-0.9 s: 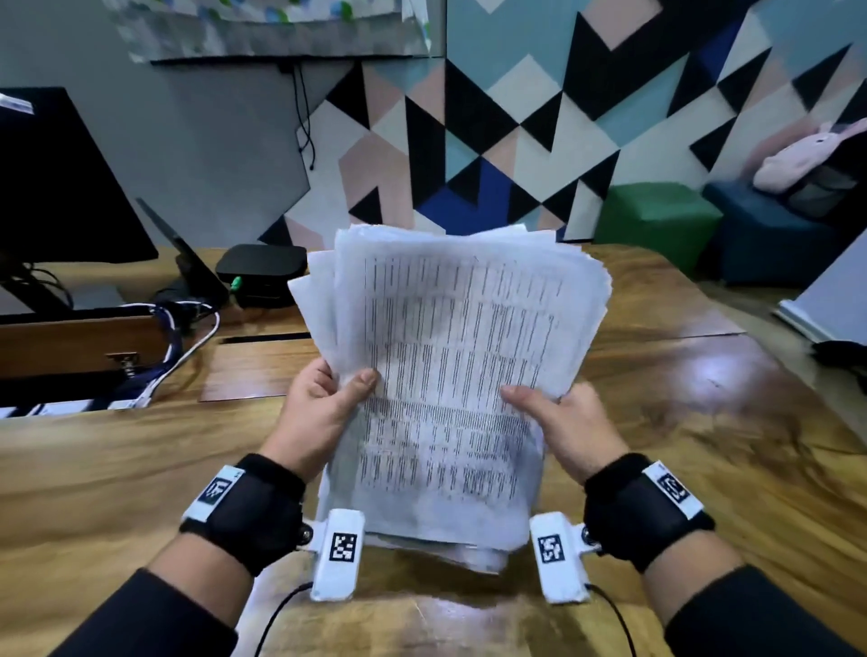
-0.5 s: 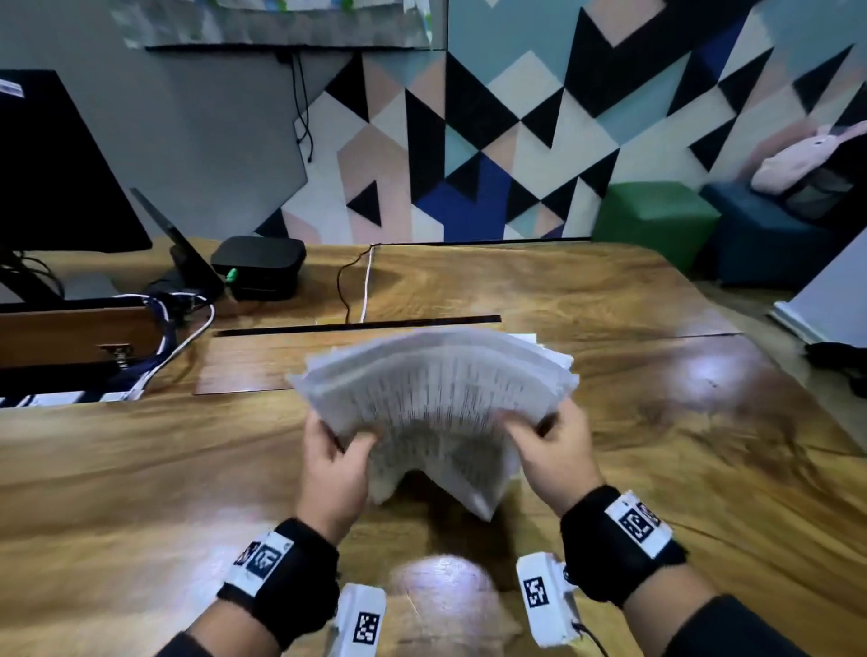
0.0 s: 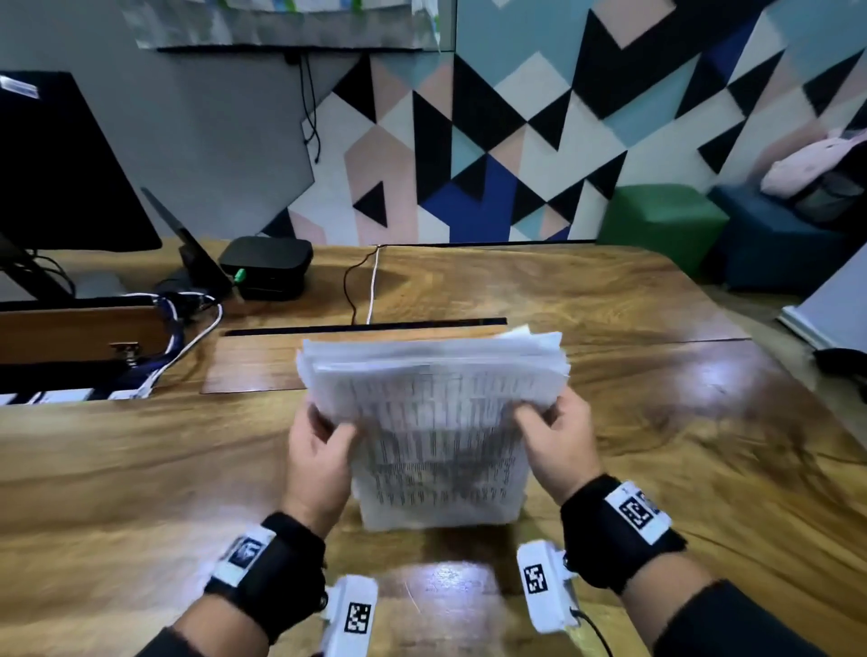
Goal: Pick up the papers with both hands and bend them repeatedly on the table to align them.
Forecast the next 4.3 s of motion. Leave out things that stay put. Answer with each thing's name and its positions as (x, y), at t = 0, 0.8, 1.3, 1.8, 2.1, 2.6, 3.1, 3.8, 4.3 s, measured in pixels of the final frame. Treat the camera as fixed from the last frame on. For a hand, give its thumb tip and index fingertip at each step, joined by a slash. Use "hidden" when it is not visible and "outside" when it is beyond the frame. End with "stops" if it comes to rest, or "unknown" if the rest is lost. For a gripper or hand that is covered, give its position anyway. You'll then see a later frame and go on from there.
stack of printed white papers: (436, 427) (431, 413) (394, 430) (447, 494) (447, 437) (439, 461) (444, 455) (432, 471) (429, 474)
left hand: (357, 421)/(355, 399) (373, 423)/(360, 403) (354, 433)/(360, 424) (302, 474)/(332, 494) (354, 463)/(349, 449) (331, 475)/(330, 463) (332, 462)/(335, 443) (333, 473)/(335, 456) (331, 474)/(335, 458)
right hand: (512, 406)/(506, 389) (505, 411)/(498, 398) (489, 476)/(482, 466) (537, 511)/(532, 493) (541, 436)/(536, 428) (552, 455)/(550, 449) (552, 448)/(544, 438) (480, 441)/(484, 401) (477, 454)/(477, 422)

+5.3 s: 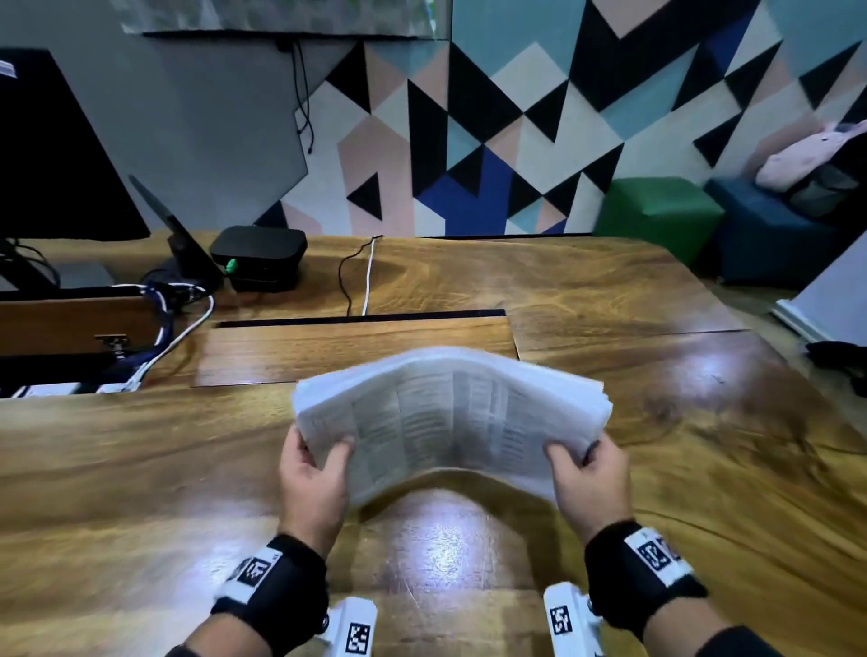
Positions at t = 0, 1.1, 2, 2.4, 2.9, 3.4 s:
stack of printed white papers: (451, 417) (461, 355) (454, 369) (452, 390) (448, 414) (451, 501)
left hand: (345, 439)/(334, 415) (395, 371)/(387, 348) (379, 389)/(387, 367) (369, 411)/(378, 385) (380, 429)/(392, 432) (391, 495)/(378, 494)
right hand: (550, 444)/(550, 429) (523, 348)/(520, 340) (526, 387)/(516, 374) (530, 401)/(517, 389) (520, 432)/(520, 442) (510, 494)/(519, 492)

